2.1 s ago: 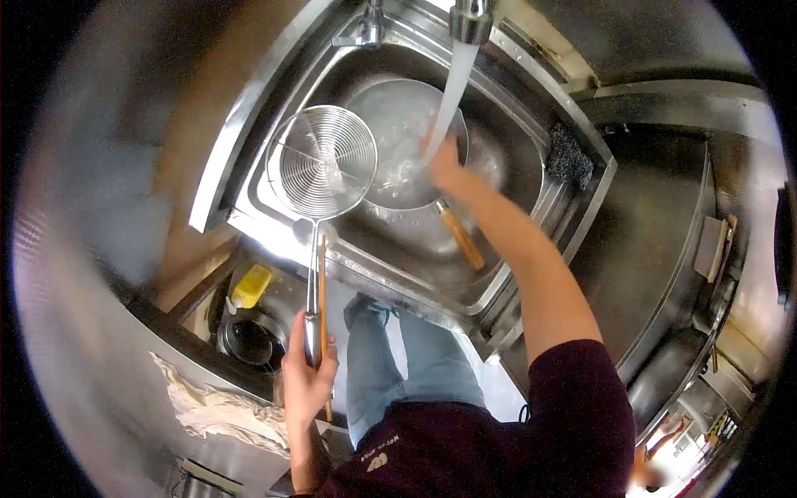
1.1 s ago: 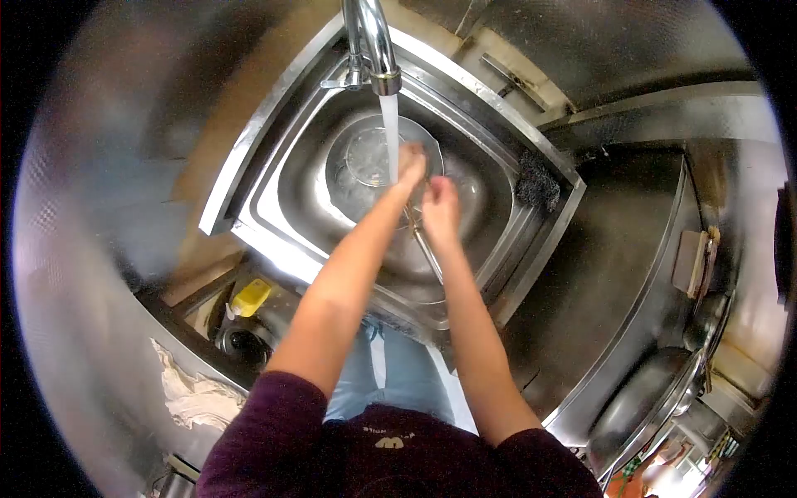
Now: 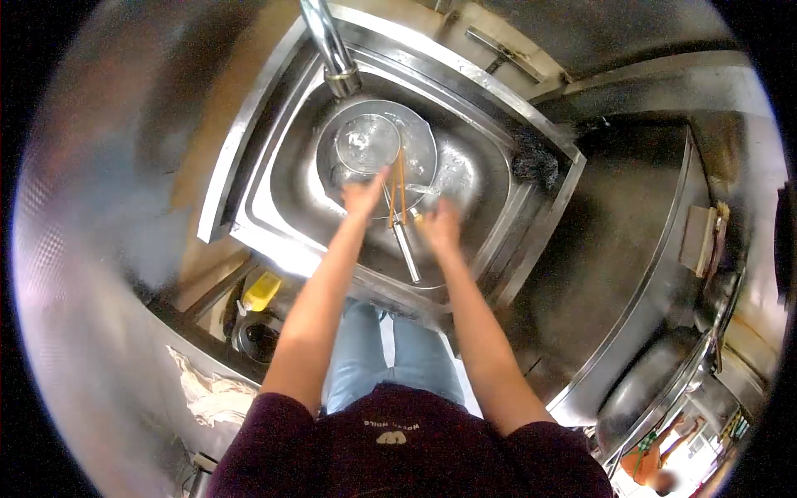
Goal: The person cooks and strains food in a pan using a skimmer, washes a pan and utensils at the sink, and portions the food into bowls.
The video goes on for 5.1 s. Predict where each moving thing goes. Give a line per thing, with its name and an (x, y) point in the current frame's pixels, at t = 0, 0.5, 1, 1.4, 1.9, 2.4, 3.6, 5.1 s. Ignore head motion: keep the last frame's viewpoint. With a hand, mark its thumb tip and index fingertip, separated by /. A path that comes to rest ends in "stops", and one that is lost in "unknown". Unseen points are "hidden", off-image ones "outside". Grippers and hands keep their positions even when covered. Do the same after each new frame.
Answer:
wire skimmer with steel handle: (376, 164) (343, 175) (346, 317) (344, 394) outside (546, 468) (636, 425) (701, 388)
empty metal saucepan with wooden handle: (376, 156) (378, 156) (408, 158) (404, 299) (523, 491) (522, 463) (651, 440) (694, 348)
wooden chopsticks: (398, 187) (360, 200) (313, 339) (367, 468) outside (540, 484) (633, 431) (699, 378)
left hand: (384, 167)/(349, 162) (370, 184)/(380, 182) (321, 250)/(338, 243) (378, 378)/(385, 375) outside (531, 473)/(528, 466) (627, 431)/(624, 428) (697, 386)/(696, 385)
right hand: (429, 211)/(437, 205) (397, 253)/(398, 246) (436, 306)/(449, 294) (414, 402)/(422, 384) outside (490, 471)/(488, 469) (624, 465)/(623, 463) (683, 400)/(684, 396)

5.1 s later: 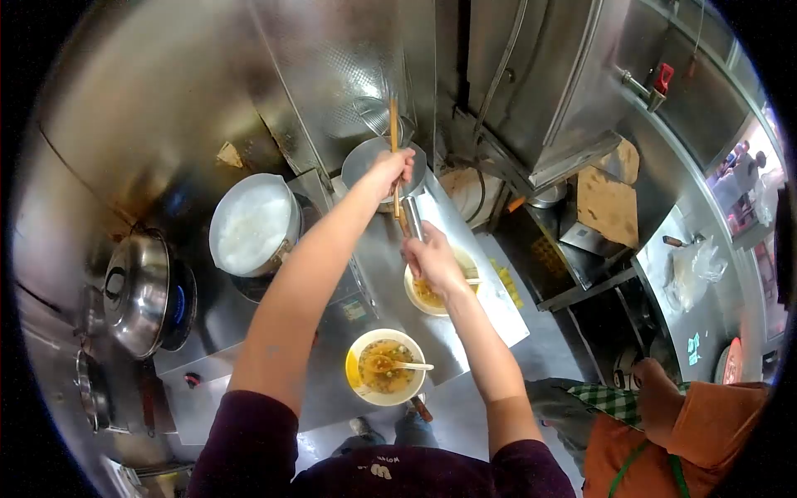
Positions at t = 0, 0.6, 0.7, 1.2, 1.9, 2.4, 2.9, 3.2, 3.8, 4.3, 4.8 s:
wire skimmer with steel handle: (389, 139) (382, 166) (385, 166) (395, 148) (385, 215) (236, 227) (235, 209) (244, 215) (219, 256) (232, 223) (250, 226)
wooden chopsticks: (395, 152) (379, 176) (369, 173) (391, 182) (385, 170) stops
left hand: (412, 153)/(414, 159) (395, 182)/(387, 180) (386, 181)/(379, 182) (400, 181)/(393, 179) (273, 441)/(277, 431) (299, 358)/(295, 362) (299, 350)/(298, 356) (284, 399)/(289, 399) (257, 406)/(263, 406) (261, 407)/(267, 407) (261, 411)/(267, 411)
right hand: (406, 243)/(406, 233) (411, 214)/(417, 201) (413, 214)/(418, 204) (421, 223)/(422, 211) (422, 351)/(429, 353) (326, 355)/(332, 356) (299, 246)/(304, 226) (295, 240)/(305, 232) (250, 298)/(259, 301) (282, 277)/(285, 255) (288, 267)/(295, 256)

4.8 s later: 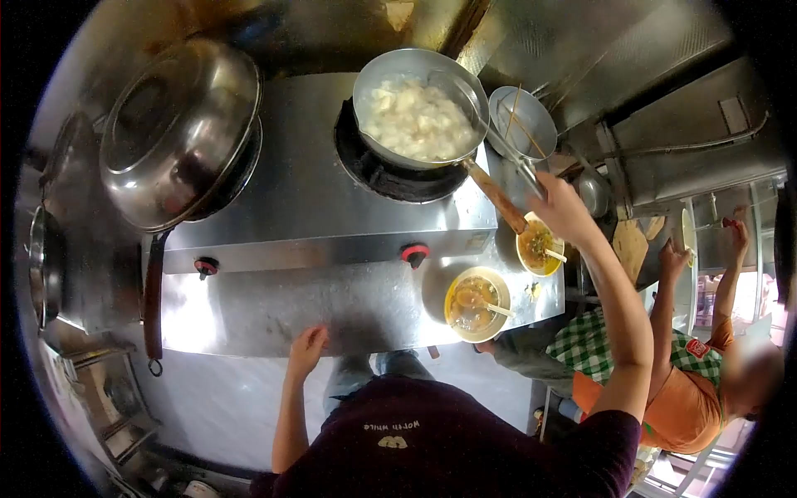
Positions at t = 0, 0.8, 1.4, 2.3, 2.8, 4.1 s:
wire skimmer with steel handle: (479, 122) (488, 95) (498, 112) (474, 134) (473, 92) (526, 386)
left hand: (325, 330)/(327, 329) (510, 197)/(521, 204) (511, 197)/(514, 206) (293, 322)/(298, 316) (295, 309)/(300, 304) unknown
right hand: (530, 197)/(532, 188) (534, 225)/(544, 197) (549, 221)/(549, 201) (518, 190)/(520, 181) (537, 237)/(553, 204) (495, 472)/(483, 454)

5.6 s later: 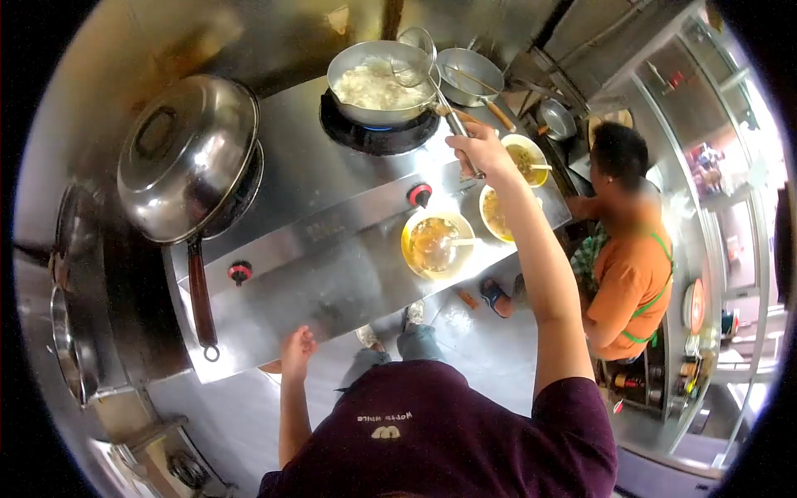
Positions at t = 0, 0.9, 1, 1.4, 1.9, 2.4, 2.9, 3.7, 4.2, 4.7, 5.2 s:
wire skimmer with steel handle: (423, 72) (417, 81) (421, 77) (411, 79) (399, 82) (388, 82) (411, 65) (401, 77) (411, 51) (502, 83) (584, 302)
left hand: (298, 330)/(305, 329) (327, 323)/(331, 323) (325, 322)/(329, 321) (321, 327)/(326, 327) (322, 325)/(326, 323) (318, 324)/(322, 324) (323, 323)/(327, 322) (325, 323)/(330, 322) (323, 328)/(327, 327) (378, 241)/(380, 242) (420, 201)/(417, 202)
right hand: (449, 141)/(452, 141) (459, 142)/(445, 141) (455, 142)/(445, 140) (448, 151)/(440, 147) (432, 133)/(433, 136) (436, 139)/(422, 137) (453, 127)/(441, 125) (454, 153)/(453, 134) (448, 147)/(452, 122) (524, 180)/(504, 167) (553, 390)/(547, 371)

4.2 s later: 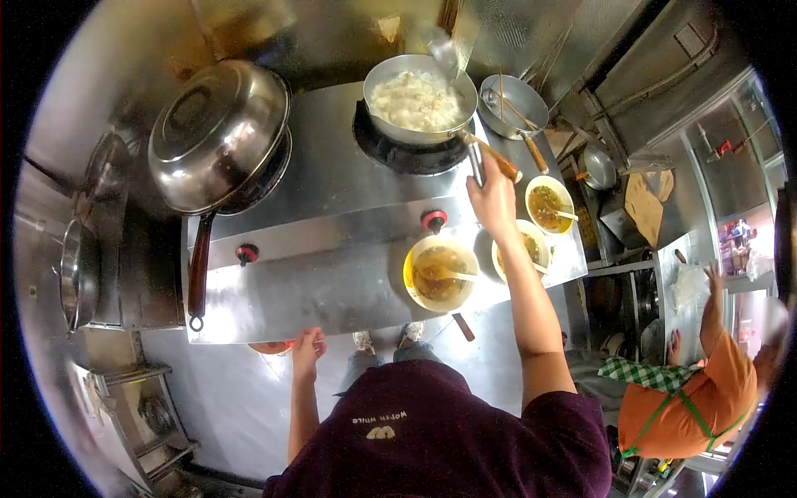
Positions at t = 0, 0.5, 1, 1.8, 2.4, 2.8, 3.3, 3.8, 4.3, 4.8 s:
wire skimmer with steel handle: (451, 72) (535, 123) (577, 368) (570, 426) (599, 378) (605, 384) (600, 378) (611, 376) (615, 380) (611, 374)
left hand: (314, 330)/(318, 329) (384, 260)/(387, 260) (438, 227)/(435, 227) (464, 332)/(460, 328) (525, 363)/(521, 359) (505, 362)/(501, 361) (435, 380)/(433, 372) (401, 379)/(398, 378) (419, 371)/(414, 372) (415, 377)/(411, 374)
right hand: (472, 180)/(481, 154) (539, 233)/(521, 215) (521, 448)/(521, 428) (525, 472)/(526, 461) (561, 426)/(560, 417) (571, 431)/(570, 422) (572, 423)/(569, 416) (580, 423)/(577, 415) (585, 424)/(583, 416) (585, 419)/(583, 411)

